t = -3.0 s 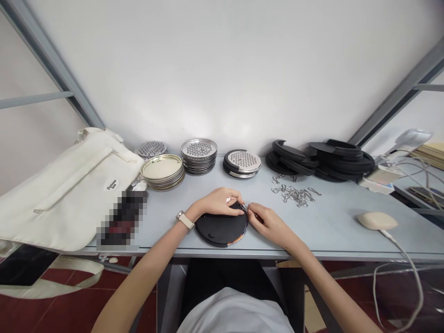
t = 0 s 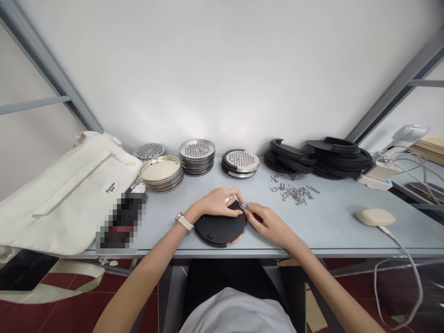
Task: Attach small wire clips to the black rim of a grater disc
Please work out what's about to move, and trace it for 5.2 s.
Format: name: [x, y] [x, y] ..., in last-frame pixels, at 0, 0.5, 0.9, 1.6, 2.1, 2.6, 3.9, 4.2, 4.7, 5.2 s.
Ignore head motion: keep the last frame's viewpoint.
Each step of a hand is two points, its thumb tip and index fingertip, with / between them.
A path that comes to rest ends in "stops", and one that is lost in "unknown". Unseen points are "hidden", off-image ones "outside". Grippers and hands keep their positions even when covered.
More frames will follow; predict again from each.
right hand: [246, 212]/[253, 222] [246, 212]/[251, 222] [246, 213]/[253, 220] [246, 213]/[253, 220] [247, 212]/[251, 220] [246, 211]/[245, 218] [246, 214]/[253, 221] stops

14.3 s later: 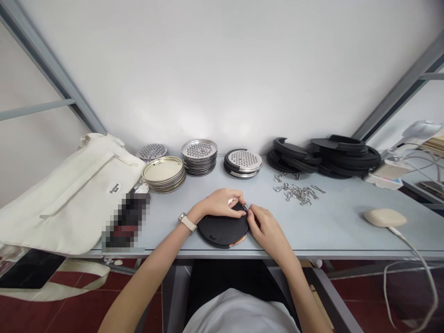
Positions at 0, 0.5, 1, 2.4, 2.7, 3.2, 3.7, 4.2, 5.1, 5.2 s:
left hand: [244, 214]/[241, 207] [244, 214]/[242, 208] [244, 215]/[241, 206] [242, 204]/[239, 205] [241, 205]/[237, 206] [243, 209]/[244, 204] [242, 214]/[243, 207] stops

